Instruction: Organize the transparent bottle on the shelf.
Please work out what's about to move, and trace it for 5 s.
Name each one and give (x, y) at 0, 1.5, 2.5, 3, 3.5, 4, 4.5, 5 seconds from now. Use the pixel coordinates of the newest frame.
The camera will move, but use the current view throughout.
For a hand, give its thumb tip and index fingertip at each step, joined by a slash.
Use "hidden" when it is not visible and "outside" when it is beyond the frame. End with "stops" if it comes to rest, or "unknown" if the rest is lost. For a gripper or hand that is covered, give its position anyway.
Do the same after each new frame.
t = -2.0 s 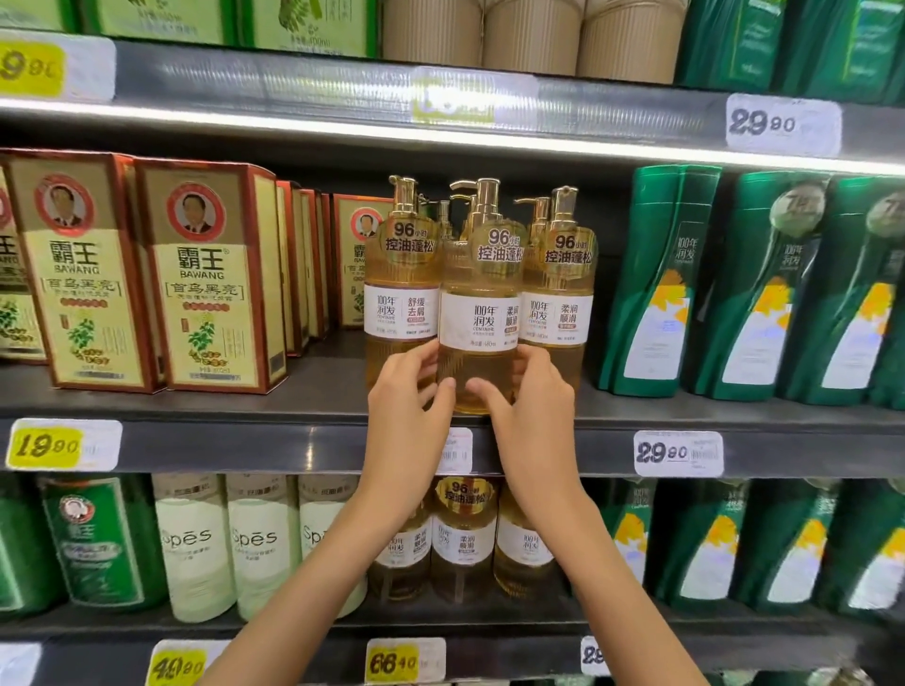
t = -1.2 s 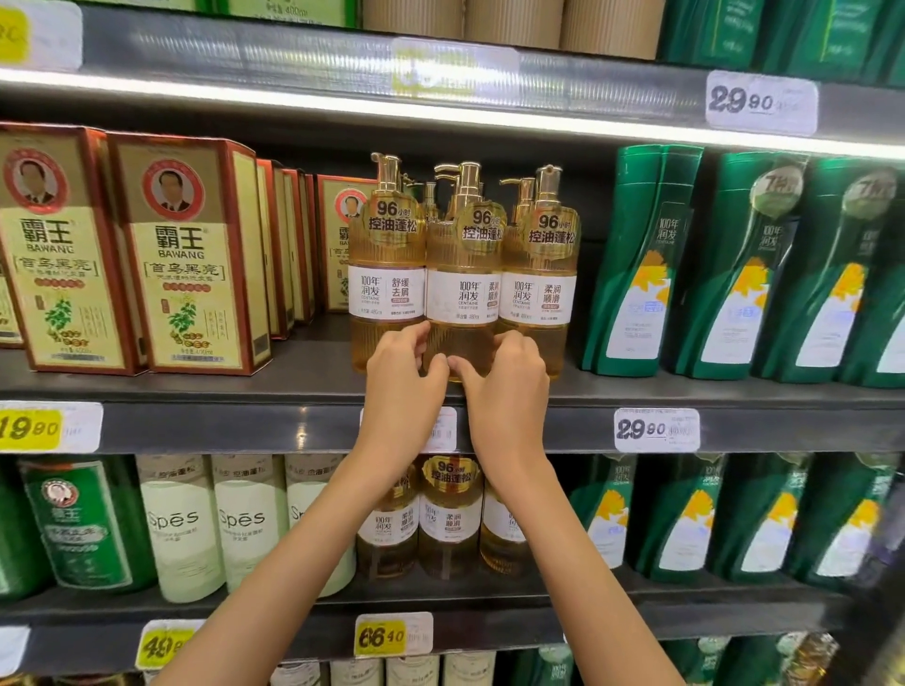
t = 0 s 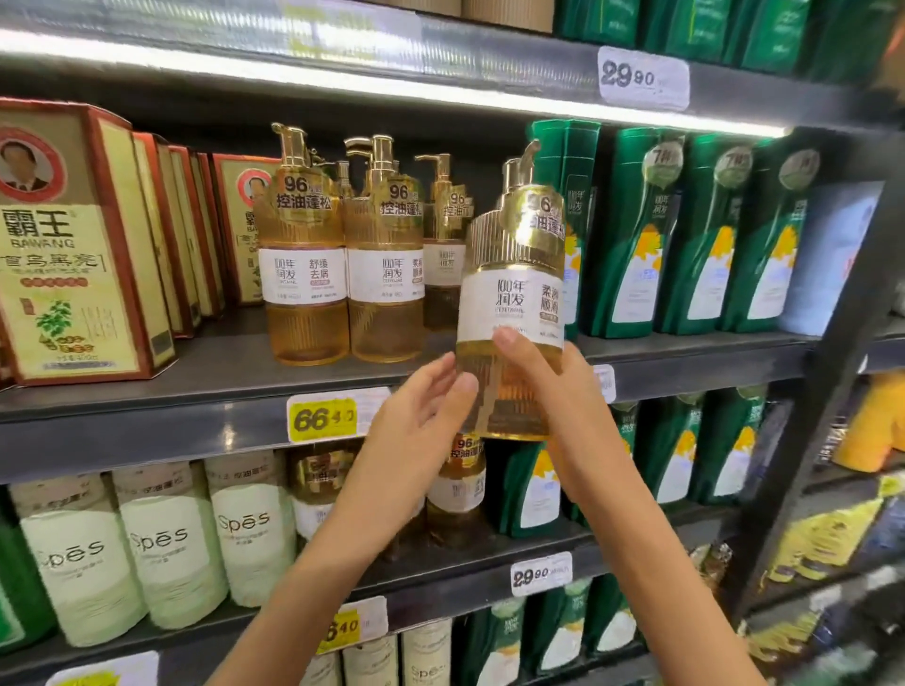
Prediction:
transparent amber pump bottle: (512, 308) (604, 673) (534, 635) (511, 651) (519, 668) (486, 619) (440, 332) (424, 265)
left hand: (478, 369)/(483, 346) outside outside/(628, 685) outside outside outside (557, 407)/(539, 387) (502, 312)/(473, 276)
right hand: (471, 336)/(493, 329) (722, 665)/(603, 661) outside/(591, 670) outside/(575, 684) outside outside/(578, 666) (617, 434)/(551, 361) (490, 285)/(494, 268)

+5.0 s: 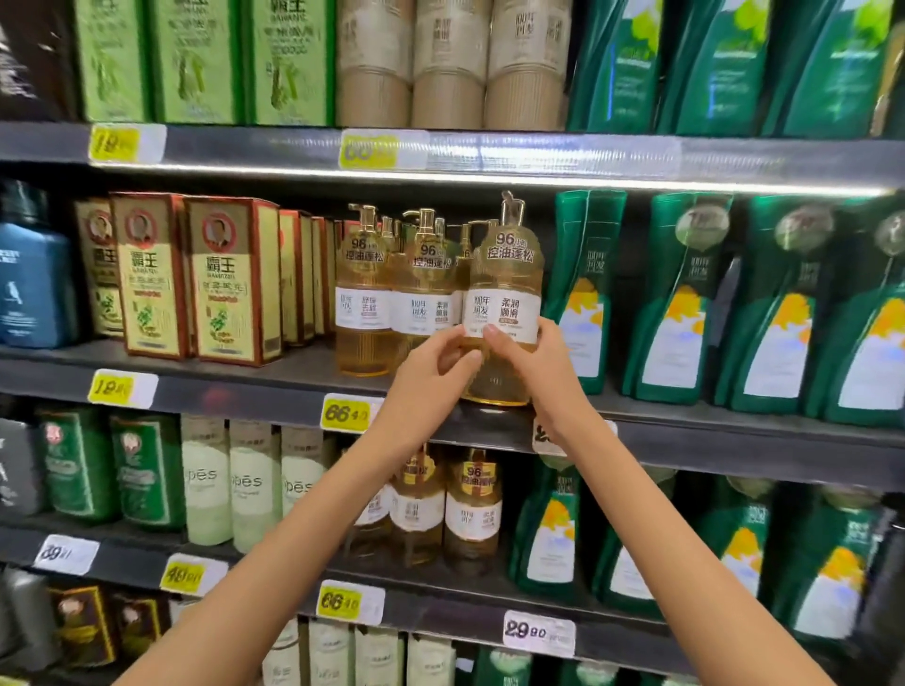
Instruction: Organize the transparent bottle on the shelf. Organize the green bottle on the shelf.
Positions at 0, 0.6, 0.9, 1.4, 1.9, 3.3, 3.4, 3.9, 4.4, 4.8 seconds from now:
transparent amber pump bottle: (502, 311) (494, 313) (487, 310) (472, 324) stops
green shampoo bottle: (583, 290) (583, 290) (583, 290) (583, 290) (580, 291) outside outside outside outside outside
left hand: (476, 348)/(469, 318) (436, 363)/(445, 341) (424, 369)/(436, 347) (567, 349)/(539, 313) (589, 341)/(551, 327) outside outside outside outside outside
right hand: (482, 327)/(509, 315) (469, 349)/(499, 325) (461, 348)/(494, 324) (602, 358)/(595, 354) (664, 392)/(644, 388) outside outside outside outside outside

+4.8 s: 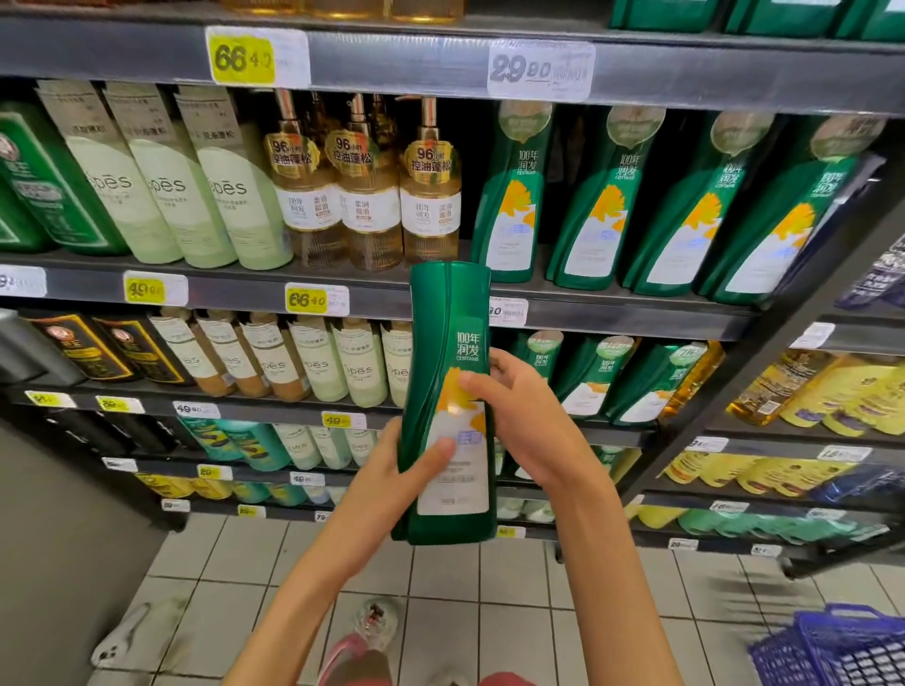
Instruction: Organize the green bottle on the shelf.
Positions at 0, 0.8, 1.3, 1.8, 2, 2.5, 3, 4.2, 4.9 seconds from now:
green shampoo bottle: (448, 403) (410, 371) (419, 434) (405, 307) (447, 149) outside outside outside outside
green shampoo bottle with round sticker: (665, 14) (665, 14) (665, 14) (665, 14) (665, 14) (665, 14) (665, 14) (665, 14) outside
left hand: (448, 441)/(450, 414) (434, 432)/(415, 373) (410, 431)/(450, 441) (414, 402)/(402, 345) (441, 267)/(424, 198) outside outside outside outside
right hand: (451, 373)/(441, 351) (414, 428)/(414, 378) (417, 394)/(413, 427) (427, 368)/(421, 322) (461, 222)/(454, 214) outside outside outside outside

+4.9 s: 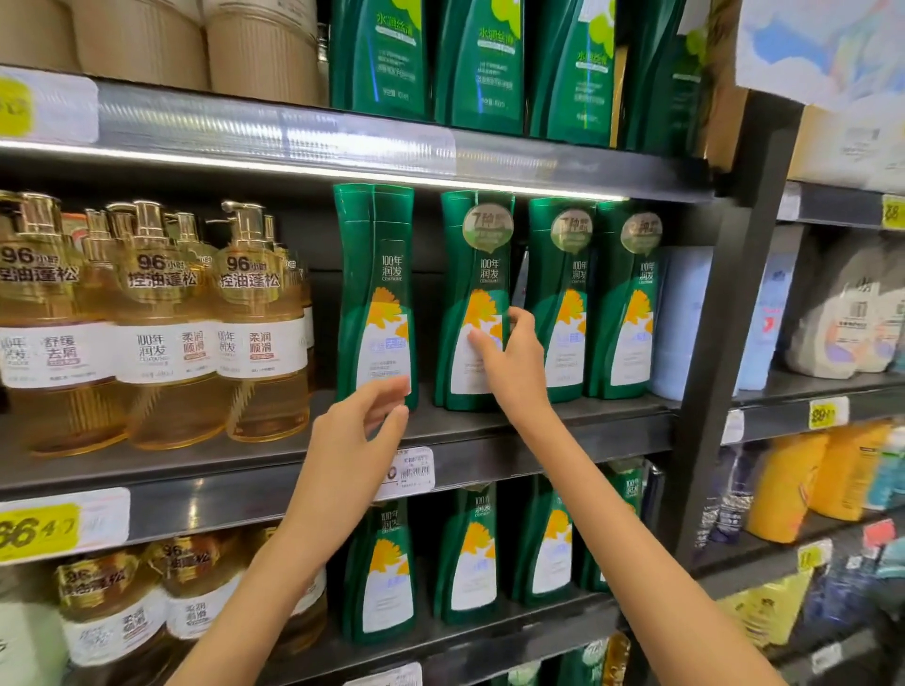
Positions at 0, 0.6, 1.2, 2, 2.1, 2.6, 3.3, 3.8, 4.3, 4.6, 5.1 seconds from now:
green shampoo bottle with round sticker: (475, 301) (542, 441) (560, 609) (553, 684) (553, 685) (570, 677) outside outside outside (587, 532) (525, 329)
left hand: (402, 404)/(414, 370) (545, 530)/(531, 500) outside/(558, 650) outside outside outside outside outside outside (611, 610)/(570, 557) (515, 364)/(505, 356)
right hand: (473, 329)/(502, 311) (536, 472)/(557, 442) (595, 572)/(518, 567) (543, 664)/(490, 612) (546, 667)/(495, 618) (579, 652)/(528, 596) outside outside outside (587, 586)/(558, 540) (524, 363)/(514, 350)

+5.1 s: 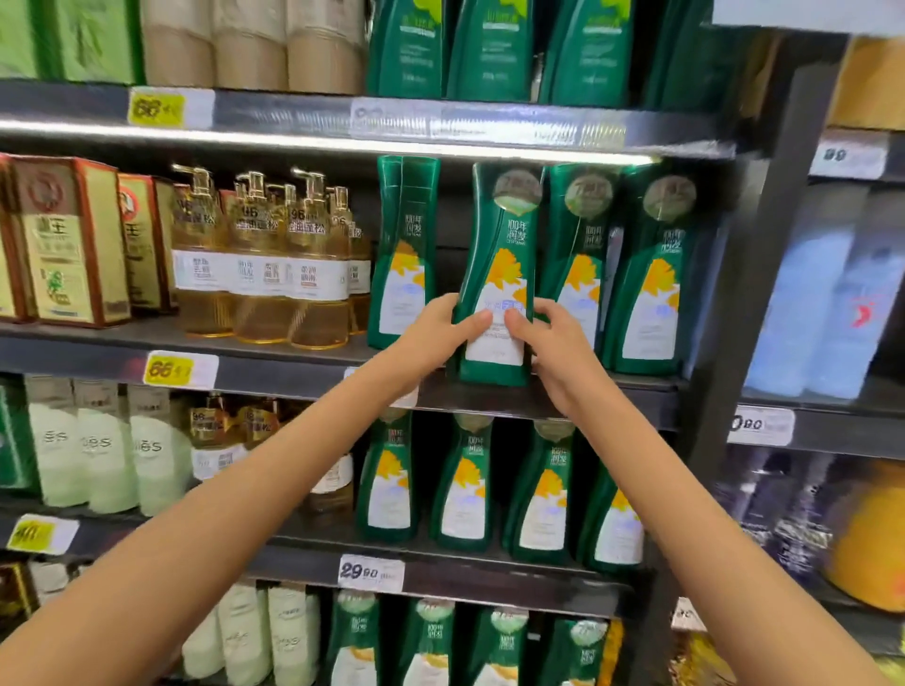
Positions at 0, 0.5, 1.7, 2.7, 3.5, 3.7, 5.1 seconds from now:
green shampoo bottle with round sticker: (499, 276) (489, 261) stops
green shampoo bottle with round sticker: (578, 262) (578, 262) (574, 266) (556, 317) (568, 360) (565, 362) (507, 608)
left hand: (492, 309)/(493, 305) (486, 330)/(469, 295) (454, 332)/(445, 310) (438, 352)/(452, 330) (477, 377)/(500, 375) (477, 381)/(500, 383) outside/(495, 637)
right hand: (502, 309)/(506, 302) (494, 301)/(510, 285) (580, 291)/(601, 264) (539, 318)/(559, 321) (588, 343)/(563, 387) (576, 364)/(554, 368) (513, 612)/(487, 587)

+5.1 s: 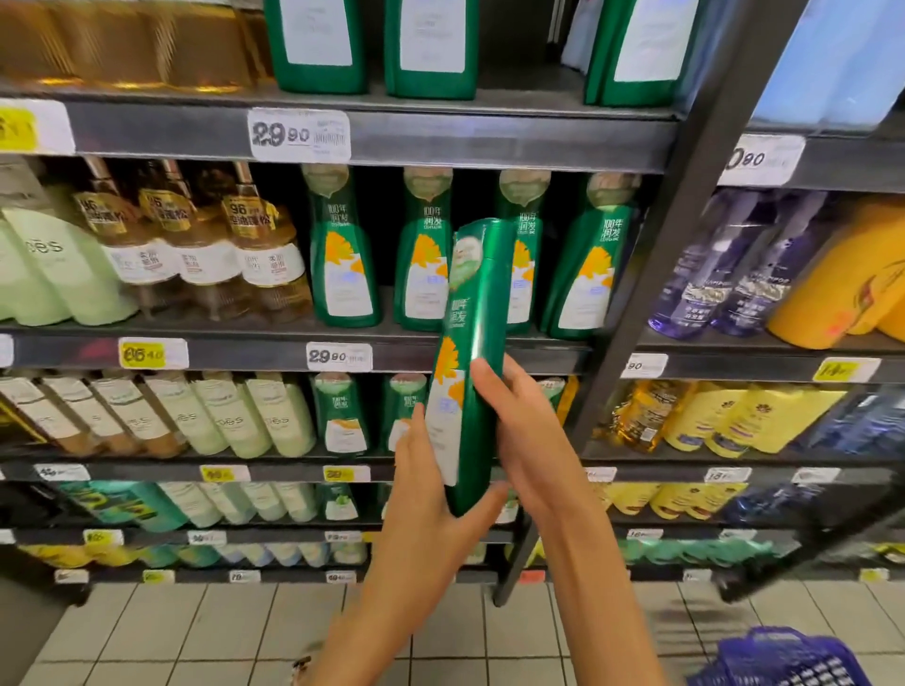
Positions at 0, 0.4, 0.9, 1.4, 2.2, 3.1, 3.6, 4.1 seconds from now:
green shampoo bottle with round sticker: (468, 365) (452, 394) (414, 376) (409, 416) (424, 453) (386, 399) (500, 48) outside
left hand: (517, 480)/(456, 386) (427, 456)/(447, 459) (440, 493)/(425, 439) (374, 437)/(410, 433) (417, 538)/(416, 480) (376, 502)/(394, 448) (470, 109)/(490, 95) (530, 14)/outside
right hand: (472, 360)/(447, 347) (463, 377)/(452, 376) (447, 359)/(448, 354) (410, 410)/(397, 406) (412, 529)/(420, 463) (406, 465)/(410, 393) (513, 77)/(495, 86) outside

